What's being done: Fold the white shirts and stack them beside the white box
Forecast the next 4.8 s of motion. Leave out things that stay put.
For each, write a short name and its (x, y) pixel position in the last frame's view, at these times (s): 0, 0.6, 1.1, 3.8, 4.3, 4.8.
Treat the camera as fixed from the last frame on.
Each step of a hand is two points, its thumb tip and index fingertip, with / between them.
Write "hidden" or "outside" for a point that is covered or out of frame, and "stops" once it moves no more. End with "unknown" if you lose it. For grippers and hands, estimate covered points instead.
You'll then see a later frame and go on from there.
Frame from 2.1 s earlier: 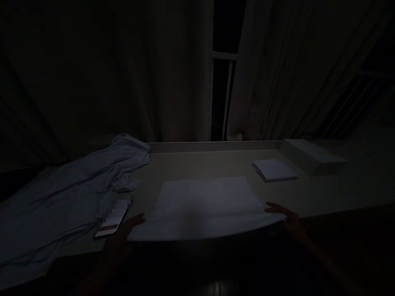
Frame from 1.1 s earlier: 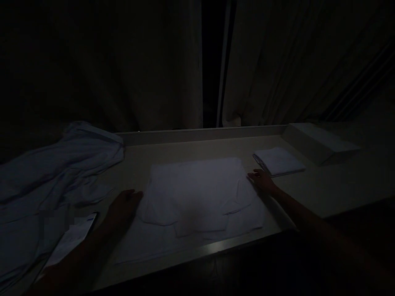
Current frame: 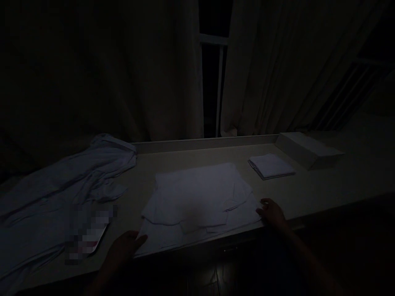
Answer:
left hand: (144, 233)/(139, 237) (141, 231)/(137, 234) (152, 207)/(147, 212) (153, 205)/(157, 206) (149, 206)/(148, 213) (150, 206)/(147, 212)
right hand: (259, 209)/(261, 201) (260, 206)/(264, 200) (261, 201)/(265, 200) (260, 202)/(263, 203) (260, 202)/(263, 203) (211, 206)/(210, 202)

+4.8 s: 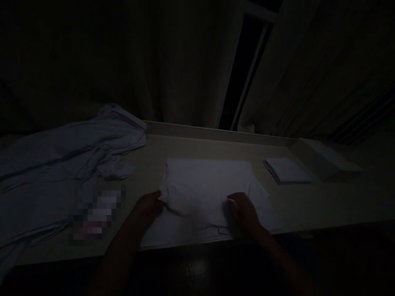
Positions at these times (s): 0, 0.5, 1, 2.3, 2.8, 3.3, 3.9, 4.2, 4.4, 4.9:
left hand: (164, 192)/(160, 198) (165, 194)/(163, 199) (161, 194)/(161, 201) (156, 203)/(157, 198) (162, 204)/(163, 205) (173, 209)/(166, 199) (174, 215)/(161, 203) stops
right hand: (232, 203)/(229, 199) (169, 188)/(163, 185) (163, 193)/(162, 184) (162, 196)/(162, 185) (163, 188)/(162, 179) (159, 172)/(165, 163) (158, 169)/(166, 161) (152, 184)/(160, 171) (153, 181)/(164, 169) (156, 171)/(162, 159)

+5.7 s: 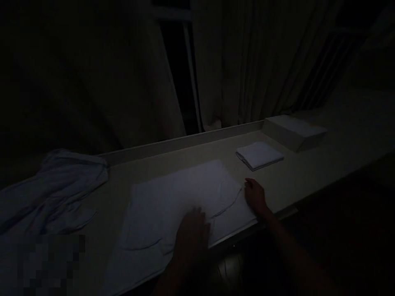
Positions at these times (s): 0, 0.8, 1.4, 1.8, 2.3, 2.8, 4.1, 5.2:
white shirt: (180, 214) (191, 207) (191, 208) (188, 208) (188, 206) (190, 203) (198, 195) (198, 195)
left hand: (206, 226)/(204, 215) (233, 191)/(231, 192) (233, 193)/(232, 191) (233, 192)/(232, 185) (236, 198)/(235, 187) (229, 178)/(226, 169) (219, 165)/(222, 164) (222, 168)/(221, 169)
right hand: (247, 185)/(244, 179) (231, 181)/(234, 182) (233, 182)/(235, 187) (232, 181)/(234, 187) (239, 192)/(234, 186) (231, 200)/(230, 191) stops

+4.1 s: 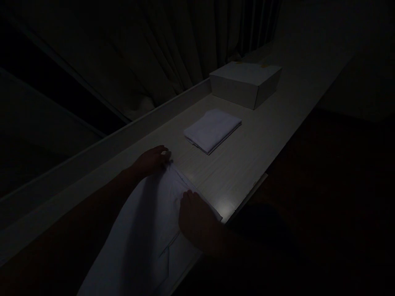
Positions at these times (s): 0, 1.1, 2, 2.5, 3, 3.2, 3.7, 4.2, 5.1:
white shirt: (130, 234) (127, 237) (127, 238) (128, 233) (129, 234) (126, 240) (123, 242) (121, 257) (123, 287)
right hand: (183, 214)/(181, 201) (183, 214)/(181, 200) (182, 210)/(179, 198) (184, 208)/(183, 200) (185, 208)/(186, 203) (185, 208)/(185, 197) (181, 217)/(184, 194) (185, 223)/(186, 196) (230, 233)/(203, 230)

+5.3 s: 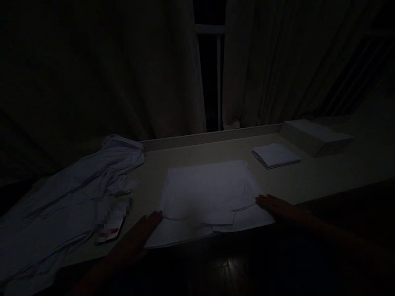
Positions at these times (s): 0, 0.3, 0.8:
left hand: (150, 247)/(160, 220) (150, 242)/(162, 219) (152, 223)/(168, 212)

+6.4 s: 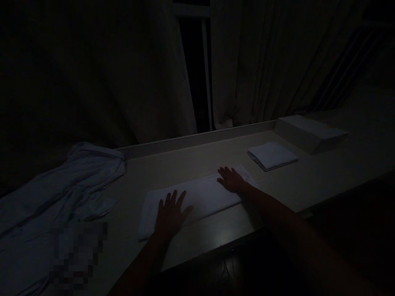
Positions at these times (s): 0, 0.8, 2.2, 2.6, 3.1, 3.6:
left hand: (191, 208)/(184, 192) (190, 207)/(184, 192) (164, 215)/(152, 205) (220, 201)/(215, 187) (173, 201)/(170, 190) (162, 204)/(158, 194)
right hand: (219, 180)/(219, 171) (207, 209)/(207, 191) (235, 188)/(237, 175) stops

